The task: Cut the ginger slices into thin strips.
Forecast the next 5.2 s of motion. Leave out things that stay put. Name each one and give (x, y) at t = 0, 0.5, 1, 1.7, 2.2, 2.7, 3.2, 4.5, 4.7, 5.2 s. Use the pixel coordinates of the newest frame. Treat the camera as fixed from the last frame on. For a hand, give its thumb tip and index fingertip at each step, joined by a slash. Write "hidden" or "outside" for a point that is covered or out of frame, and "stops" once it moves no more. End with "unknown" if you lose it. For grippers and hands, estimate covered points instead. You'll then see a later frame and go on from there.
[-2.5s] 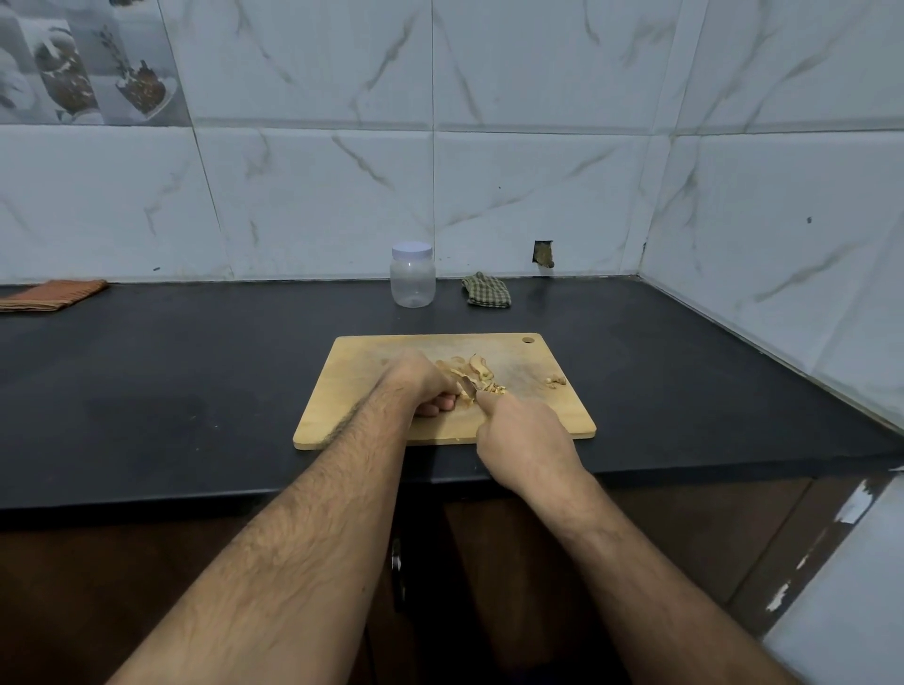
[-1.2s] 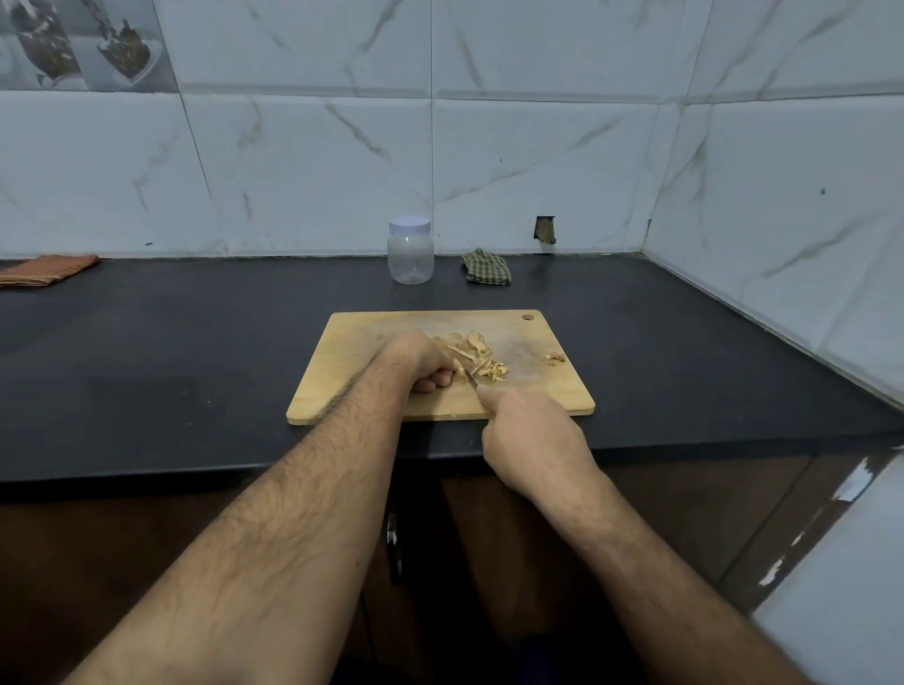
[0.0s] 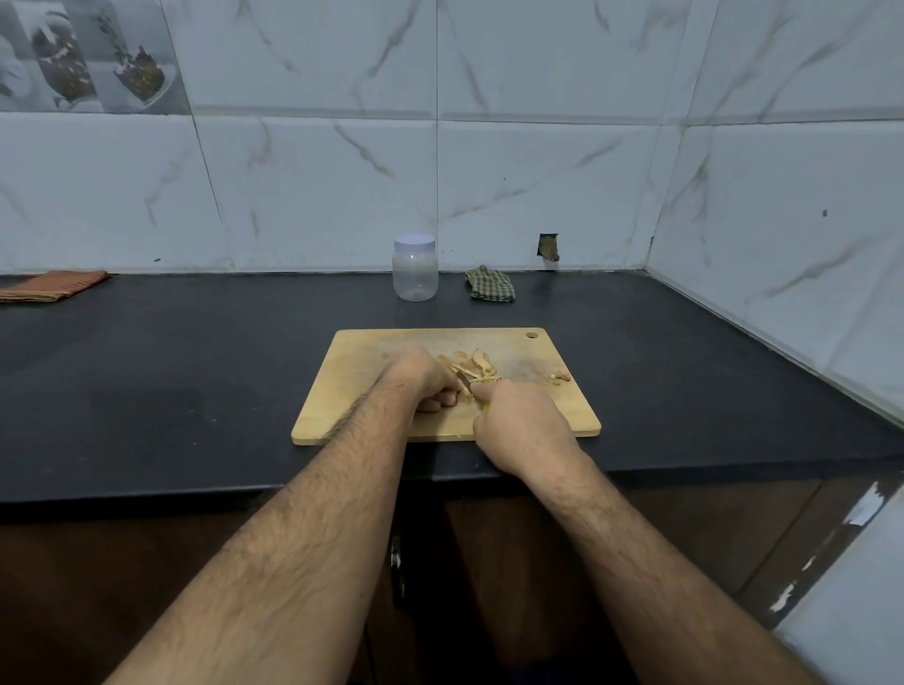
yellow-handled knife: (479, 400) (477, 401) (477, 401) (490, 419) (488, 404) stops
right hand: (494, 416)/(466, 386) (493, 415)/(464, 383) (498, 421)/(470, 389) (511, 449)/(479, 414) (499, 412)/(472, 375) (495, 414)/(471, 377) (498, 416)/(472, 379) (497, 406)/(474, 373) (494, 412)/(470, 378) (493, 412)/(471, 376)

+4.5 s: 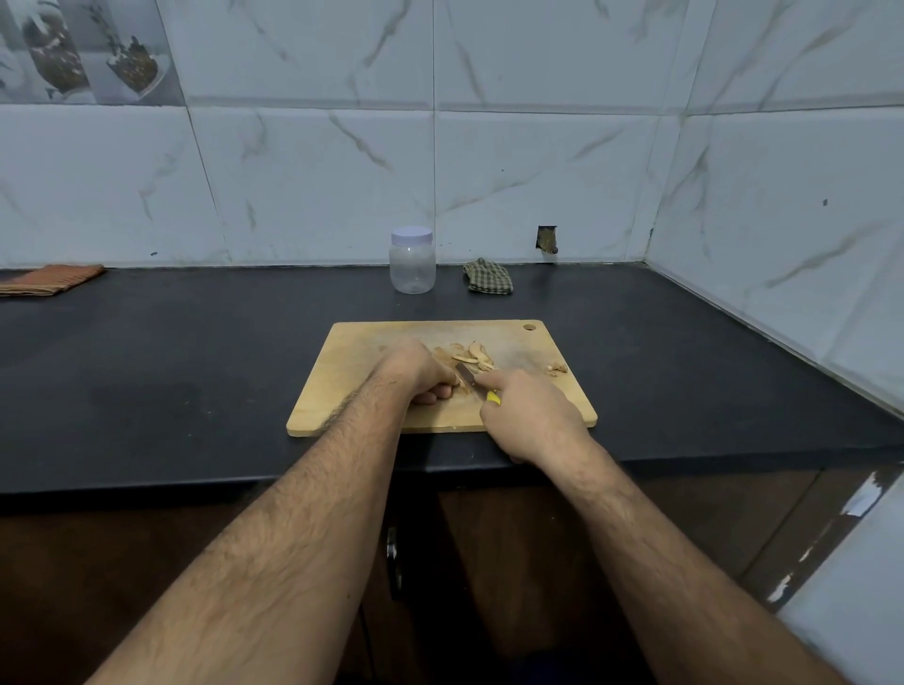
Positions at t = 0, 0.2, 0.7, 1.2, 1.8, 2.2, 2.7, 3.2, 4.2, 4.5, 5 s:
yellow-handled knife: (489, 394) (484, 396) (484, 397) (487, 398) (483, 396) (480, 399) (498, 420) (510, 406) (511, 378) (532, 381) (530, 395)
left hand: (460, 380)/(452, 384) (460, 380)/(452, 384) (460, 380)/(452, 385) (461, 380)/(455, 385) (461, 379)/(454, 385) (460, 380)/(454, 385) (460, 377)/(454, 385) (452, 379)/(451, 386) (441, 368)/(438, 370) (450, 342)/(467, 337) (460, 355)/(471, 348)
right hand: (492, 397)/(470, 364) (489, 403)/(466, 369) (489, 403)/(467, 368) (491, 404)/(467, 370) (490, 402)/(464, 374) (493, 408)/(460, 374) (515, 434)/(474, 399) (519, 417)/(493, 384) (524, 390)/(495, 353) (541, 390)/(522, 362) (539, 402)/(516, 382)

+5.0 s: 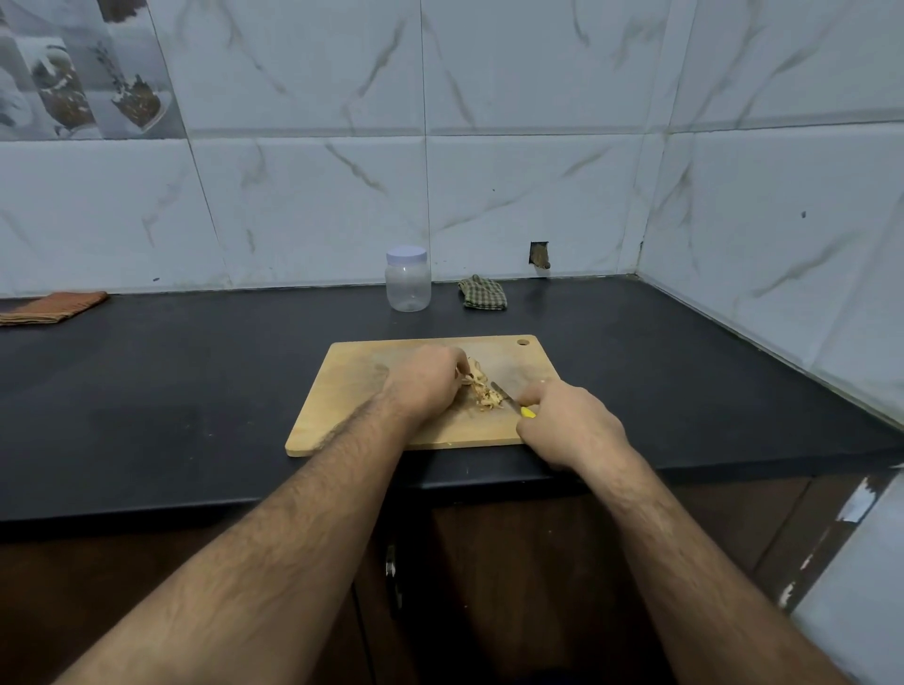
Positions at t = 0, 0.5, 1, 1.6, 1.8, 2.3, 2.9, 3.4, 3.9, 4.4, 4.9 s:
yellow-handled knife: (523, 410) (525, 400) (523, 390) (507, 419) (517, 413) (489, 376) (481, 338) (491, 346) (481, 338) (500, 378) (495, 408)
pile of thin ginger strips: (486, 395) (486, 395) (486, 395) (483, 386) (484, 387) (473, 385) (457, 364) (467, 364) stops
stack of ginger slices: (465, 371) (462, 372) (467, 376) (433, 374) (435, 375) (433, 376) (431, 378) (439, 378) (438, 382) (457, 402) (460, 397)
left hand: (455, 372)/(465, 365) (470, 382)/(472, 370) (488, 365)/(465, 361) (435, 357)/(431, 358) (439, 358)/(432, 359) (436, 363)/(430, 370) (448, 364)/(427, 370) (436, 361)/(428, 361) (442, 376)/(429, 371) (473, 388)/(459, 400) (459, 405)/(455, 397)
right hand: (530, 417)/(509, 398) (527, 407)/(517, 372) (529, 402)/(514, 377) (516, 421)/(490, 401) (534, 414)/(509, 403) (471, 403)/(501, 390) (471, 366)/(479, 370) (485, 384)/(493, 376) (473, 361)/(487, 360) (515, 398)/(508, 414) (508, 416)/(502, 416)

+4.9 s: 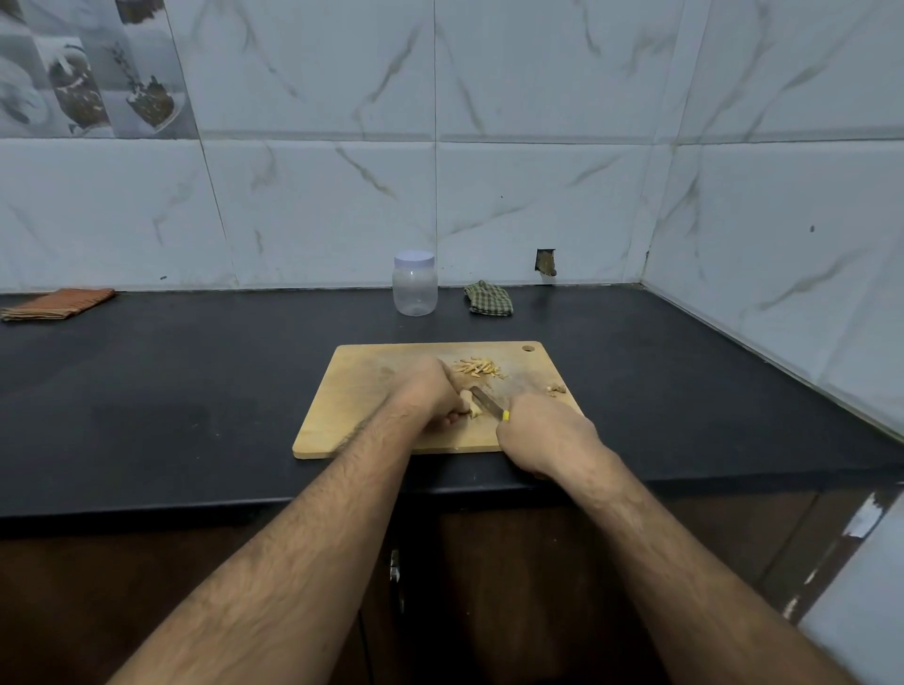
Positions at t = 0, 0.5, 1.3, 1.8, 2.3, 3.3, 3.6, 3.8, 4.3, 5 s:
yellow-handled knife: (503, 414) (490, 410) (482, 417) (493, 437) (496, 424) (492, 437) (495, 433) (495, 421) (481, 414) (498, 430)
right hand: (516, 423)/(509, 423) (501, 422)/(487, 399) (495, 429)/(470, 389) (516, 469)/(479, 404) (511, 449)/(483, 394) (508, 464)/(478, 407) (516, 462)/(485, 408) (512, 448)/(485, 394) (496, 436)/(470, 391) (522, 461)/(487, 406)

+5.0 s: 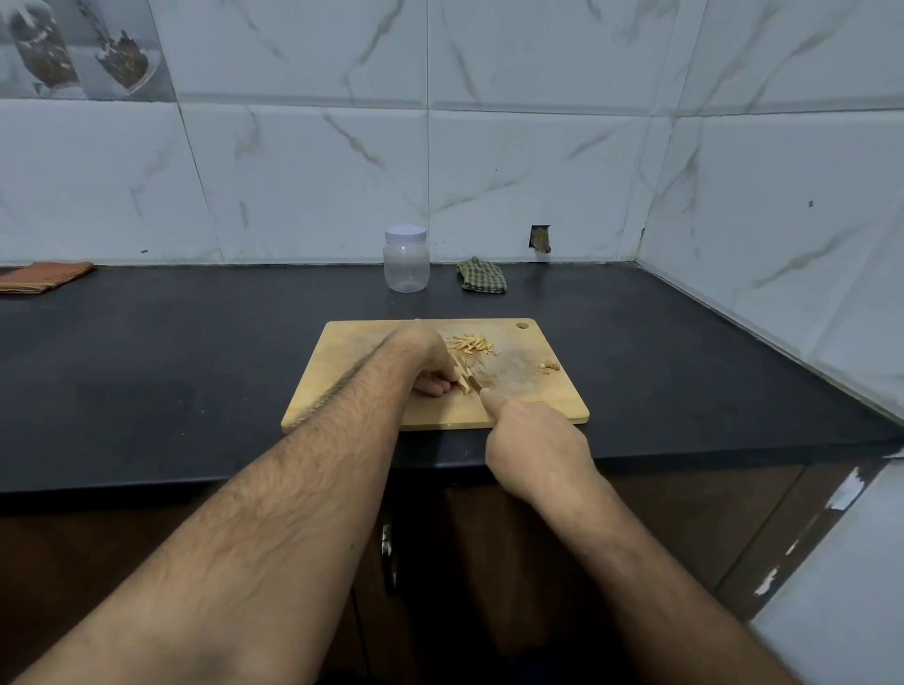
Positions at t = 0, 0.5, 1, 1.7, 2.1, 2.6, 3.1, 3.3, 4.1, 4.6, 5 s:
yellow-handled knife: (490, 405) (495, 394) (484, 386) (481, 385) (477, 385) (500, 411) (488, 392) (484, 390) (474, 383) (494, 412) (486, 393)
right hand: (514, 436)/(480, 381) (513, 414)/(483, 369) (502, 404)/(468, 359) (502, 402)/(467, 357) (497, 403)/(459, 361) (526, 435)/(486, 383) (511, 406)/(475, 358) (505, 406)/(472, 361) (497, 404)/(458, 357) (518, 438)/(480, 381) (508, 412)/(473, 362)

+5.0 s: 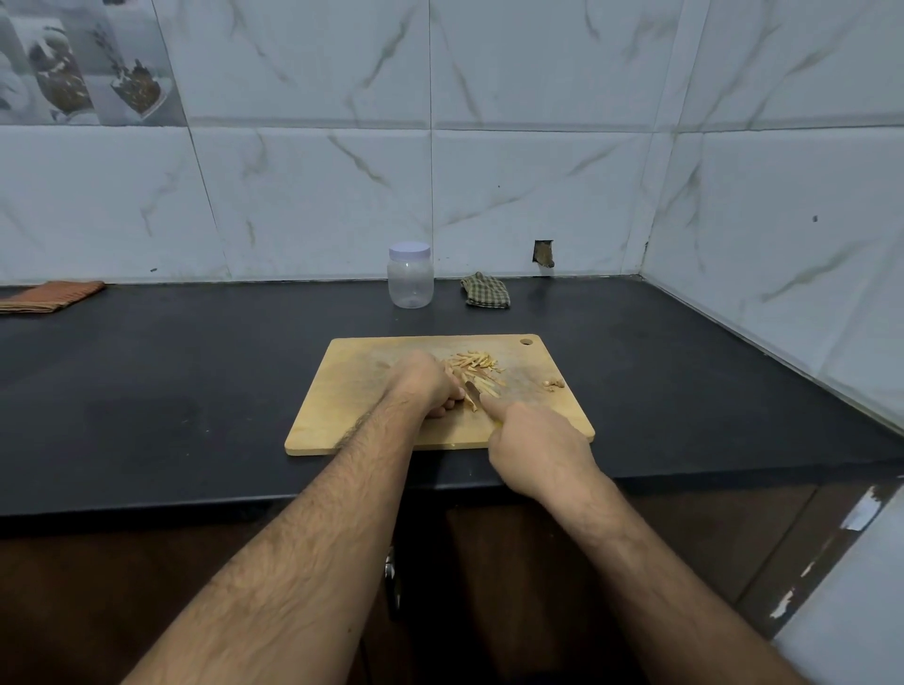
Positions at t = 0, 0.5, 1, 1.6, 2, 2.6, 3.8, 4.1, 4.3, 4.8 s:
stack of ginger slices: (465, 397) (462, 394) (464, 395) (464, 397) (463, 397) (460, 394) (447, 379) (442, 380) (443, 380) (452, 389)
left hand: (464, 394)/(463, 396) (461, 392)/(463, 398) (465, 393)/(461, 398) (461, 390)/(456, 396) (461, 392)/(456, 397) (460, 392)/(455, 397) (441, 380)/(441, 382) (438, 362)/(436, 366) (439, 365)/(442, 364) (452, 385)/(450, 387)
right hand: (512, 431)/(476, 381) (497, 427)/(466, 381) (520, 461)/(477, 398) (509, 433)/(476, 383) (494, 432)/(468, 382) (495, 438)/(465, 383) (500, 429)/(474, 386) (500, 411)/(474, 383) (491, 406)/(475, 391) (486, 400)/(463, 389)

